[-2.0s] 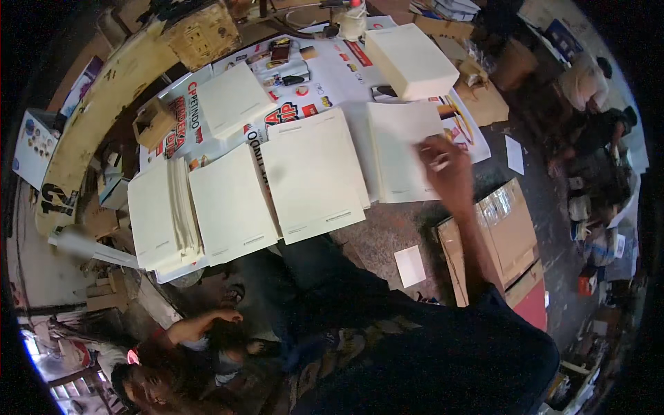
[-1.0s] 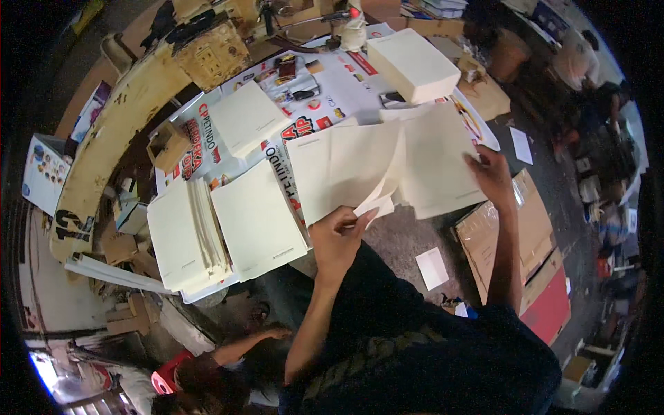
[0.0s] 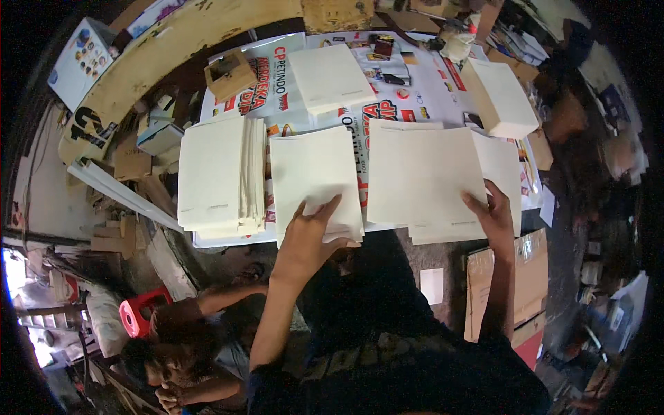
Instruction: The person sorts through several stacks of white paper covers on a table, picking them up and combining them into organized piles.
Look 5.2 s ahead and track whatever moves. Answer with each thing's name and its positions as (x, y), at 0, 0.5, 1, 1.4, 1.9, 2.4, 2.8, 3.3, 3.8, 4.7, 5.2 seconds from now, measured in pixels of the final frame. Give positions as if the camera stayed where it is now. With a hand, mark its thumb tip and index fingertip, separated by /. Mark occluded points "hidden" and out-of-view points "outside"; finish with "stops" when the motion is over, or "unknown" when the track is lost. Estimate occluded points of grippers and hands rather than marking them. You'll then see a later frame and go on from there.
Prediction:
thin set of paper sheets: (436, 182) (341, 178) (319, 201) hidden hidden hidden hidden hidden hidden hidden hidden
thin set of paper sheets: hidden hidden hidden (480, 195) (561, 219) (493, 189) (501, 192) (492, 185) (453, 197) (308, 197) (211, 162)
left hand: (346, 231)/(336, 195) (260, 209)/(265, 197) (306, 224)/(275, 202) (441, 196)/(429, 165) (512, 228)/(507, 208) (397, 230)/(400, 175) (454, 208)/(437, 209) (427, 126)/(429, 128) (335, 244)/(326, 200) (267, 217)/(258, 208) (186, 174)/(170, 161)
right hand: (474, 191)/(477, 179) (377, 186)/(386, 165) (388, 187)/(360, 177) (510, 222)/(506, 209) (573, 237)/(576, 228) (524, 193)/(516, 185) (521, 202)/(522, 191) (519, 206)/(531, 187) (489, 197)/(484, 184) (328, 209)/(324, 183) (371, 271)/(371, 275)

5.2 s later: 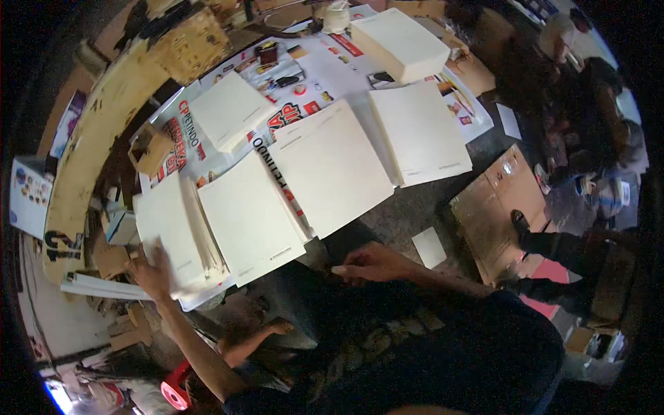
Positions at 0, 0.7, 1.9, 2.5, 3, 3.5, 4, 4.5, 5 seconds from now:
stack of pale pink paper sheets: (332, 168) (342, 173) (345, 144) (325, 128) (326, 136) (331, 133) (330, 164) (325, 168) (325, 168)
stack of cream paper sheets: (250, 218) (250, 218) (250, 218) (250, 218) (250, 218) (250, 218) (250, 218) (247, 214) (282, 271)
left hand: (151, 251)/(134, 246) (318, 128)/(306, 114) (327, 171)/(294, 135) (300, 141)/(261, 96) (296, 154)/(274, 132) (302, 146)/(273, 126) (231, 252)/(216, 253) (233, 250)/(233, 254) (261, 295)/(255, 294)
right hand: (334, 269)/(342, 271) (347, 220)/(339, 210) (378, 155)/(392, 95) (352, 154)/(381, 93) (376, 139)/(385, 100) (365, 144)/(366, 124) (352, 152)/(363, 139) (264, 243)/(287, 189) (328, 274)/(331, 247)

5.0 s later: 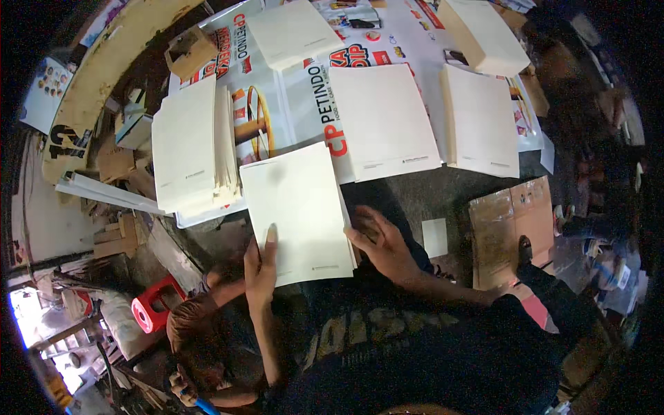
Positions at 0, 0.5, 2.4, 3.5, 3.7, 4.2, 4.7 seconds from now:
stack of cream paper sheets: (298, 214) (304, 224) (311, 207) (259, 149) (268, 157) (252, 108) (238, 124)
left hand: (267, 234)/(260, 231) (288, 243)/(297, 239) (300, 232)/(308, 214) (225, 131)/(224, 102) (250, 119)/(233, 99) (256, 128)/(222, 103) (230, 156)/(210, 133)
right hand: (347, 231)/(356, 204) (338, 254)/(346, 230) (347, 247)/(351, 195) (299, 154)/(252, 156) (309, 140)/(286, 124) (307, 108)/(312, 51) (298, 132)/(303, 88)

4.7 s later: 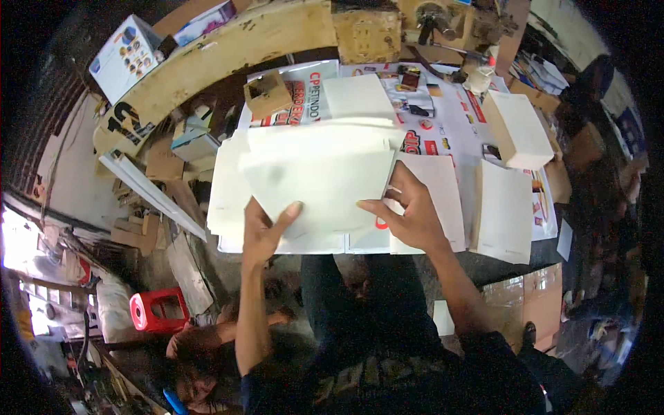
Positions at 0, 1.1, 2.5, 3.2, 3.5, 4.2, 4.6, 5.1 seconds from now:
stack of cream paper sheets: (322, 182) (336, 179) (338, 196) (335, 215) (337, 204) (327, 198) (350, 202) (350, 202)
left hand: (301, 204)/(285, 177) (290, 176)/(293, 165) (334, 216)/(301, 185) (314, 227)/(299, 211) (319, 223)/(308, 212) (339, 201)/(331, 170) (347, 193)/(337, 161) (486, 197)/(462, 163)
right hand: (363, 201)/(373, 164) (374, 221)/(386, 190) (360, 217)/(374, 163) (358, 228)/(383, 189) (377, 218)/(386, 189) (346, 208)/(352, 204) (517, 224)/(526, 215) (513, 251)/(509, 239)

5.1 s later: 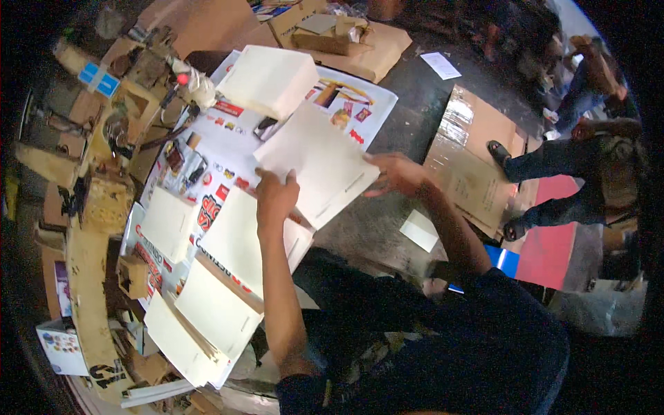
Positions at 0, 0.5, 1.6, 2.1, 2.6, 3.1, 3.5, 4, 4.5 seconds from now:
stack of white paper sheets: (316, 164) (309, 169) (303, 160) (304, 146) (290, 155) (283, 180) (275, 187) (274, 189) (275, 198)
left hand: (291, 170)/(251, 171) (281, 187)/(265, 186) (267, 171)/(256, 152) (275, 166)/(253, 138) (266, 184)/(239, 155) (271, 195)/(248, 163) (269, 203)/(251, 168) (270, 205)/(252, 171) (263, 206)/(254, 180)
right hand: (369, 167)/(361, 156) (360, 161)/(360, 166) (363, 166)/(362, 168) (380, 161)/(394, 153) (356, 174)/(343, 162) (336, 206)/(327, 192) (326, 229)/(313, 201) (325, 235)/(311, 204) (315, 245)/(306, 211)

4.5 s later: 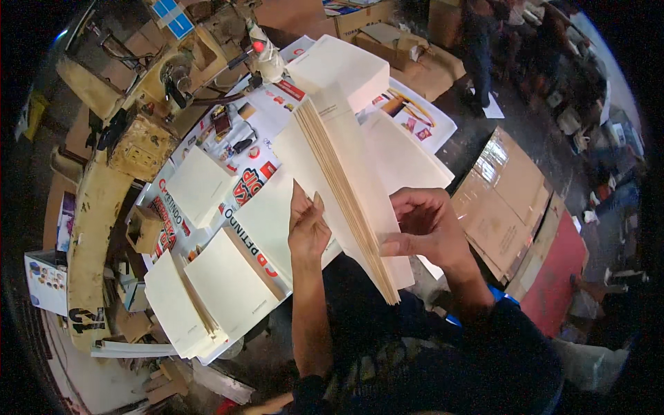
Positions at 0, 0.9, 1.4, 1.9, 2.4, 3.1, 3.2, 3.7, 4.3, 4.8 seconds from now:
stack of white paper sheets: (342, 192) (323, 243) (276, 227) (315, 200) (378, 180) (393, 177) (398, 183) (369, 145) stops
left hand: (316, 196)/(309, 168) (293, 230)/(289, 200) (252, 247)/(239, 210) (280, 223)/(260, 193) (361, 133)/(370, 89) (357, 155)/(345, 144) (360, 164)/(350, 156) (362, 151)/(319, 104) (358, 156)/(315, 120) (319, 131)/(314, 121)
right hand: (380, 247)/(376, 212) (470, 153)/(471, 115) (405, 163)/(413, 149) (358, 237)/(350, 215) (422, 193)/(415, 168) (422, 194)/(417, 195) (425, 186)/(425, 186) (394, 139)/(377, 93) (397, 170)/(409, 112) (403, 148)/(403, 115)

